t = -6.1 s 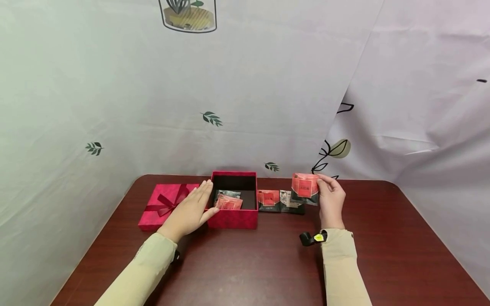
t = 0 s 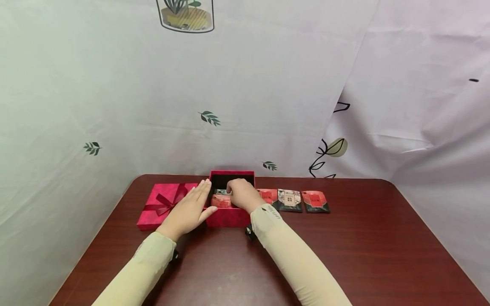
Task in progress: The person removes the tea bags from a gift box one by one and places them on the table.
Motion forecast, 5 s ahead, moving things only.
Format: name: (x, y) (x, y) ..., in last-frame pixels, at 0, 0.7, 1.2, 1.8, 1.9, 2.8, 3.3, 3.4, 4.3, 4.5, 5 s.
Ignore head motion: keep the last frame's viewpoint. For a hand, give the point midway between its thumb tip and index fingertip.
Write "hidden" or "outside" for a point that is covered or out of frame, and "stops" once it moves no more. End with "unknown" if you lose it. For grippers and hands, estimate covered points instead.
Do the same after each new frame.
red and black tea bag: (222, 201) (220, 201) (221, 194) (225, 192) (226, 191) (245, 183) (264, 191) (268, 192) (277, 210) (276, 215) (272, 222)
right hand: (225, 196) (220, 196) (221, 188) (225, 180) (226, 178) (255, 171) (276, 177) (280, 179) (283, 197) (282, 202) (275, 209)

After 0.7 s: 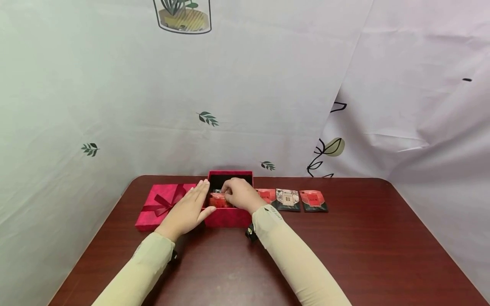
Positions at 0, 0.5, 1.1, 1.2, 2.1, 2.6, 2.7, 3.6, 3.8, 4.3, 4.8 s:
red and black tea bag: (218, 201) (219, 194) (223, 191) (224, 190) (242, 183) (261, 190) (265, 191) (274, 208) (274, 213) (270, 221) (269, 224)
right hand: (219, 196) (219, 188) (223, 180) (224, 178) (253, 171) (274, 177) (278, 178) (281, 197) (280, 202) (273, 209) (271, 212)

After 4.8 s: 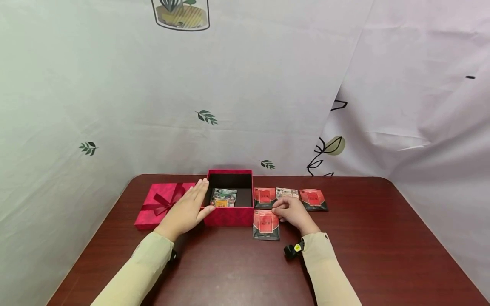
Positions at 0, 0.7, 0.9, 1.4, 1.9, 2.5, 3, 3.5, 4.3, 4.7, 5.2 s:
orange-label tea bag: (222, 203) (222, 203) (222, 203) (222, 203) (222, 203) (222, 203) (222, 203) (221, 203) (220, 201) (218, 198) (219, 191)
right hand: (270, 212) (271, 204) (268, 200) (249, 190) (231, 187) (223, 192) (225, 202) (226, 204) (222, 199) (219, 194) (218, 185)

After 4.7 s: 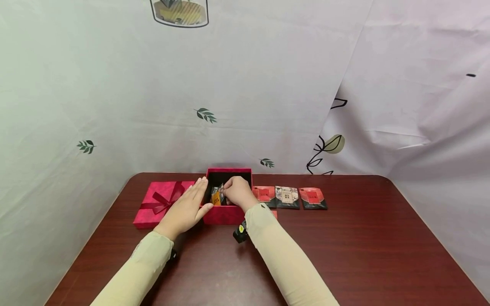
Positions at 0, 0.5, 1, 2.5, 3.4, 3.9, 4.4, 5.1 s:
orange-label tea bag: (217, 196) (218, 190) (224, 184) (272, 199) (290, 214) (293, 221) stops
right hand: (218, 192) (217, 184) (227, 179) (283, 191) (299, 207) (300, 214) (300, 218) (301, 205)

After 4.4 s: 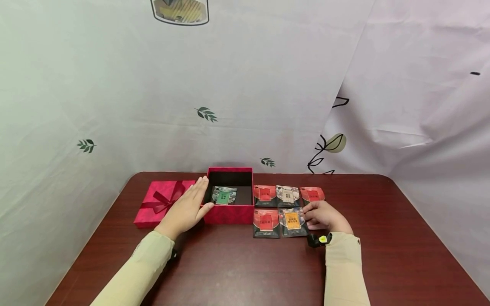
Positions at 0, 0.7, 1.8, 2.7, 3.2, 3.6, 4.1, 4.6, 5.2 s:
right hand: (301, 217) (302, 205) (256, 191) (229, 179) (225, 188) (226, 192) stops

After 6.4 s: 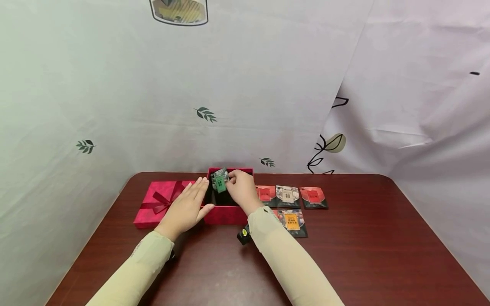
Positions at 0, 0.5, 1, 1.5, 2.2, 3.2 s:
green-label tea bag: (220, 181) (226, 185) (242, 188) (267, 191) (300, 195) (319, 215)
right hand: (223, 180) (235, 182) (252, 186) (279, 190) (312, 197) (330, 216)

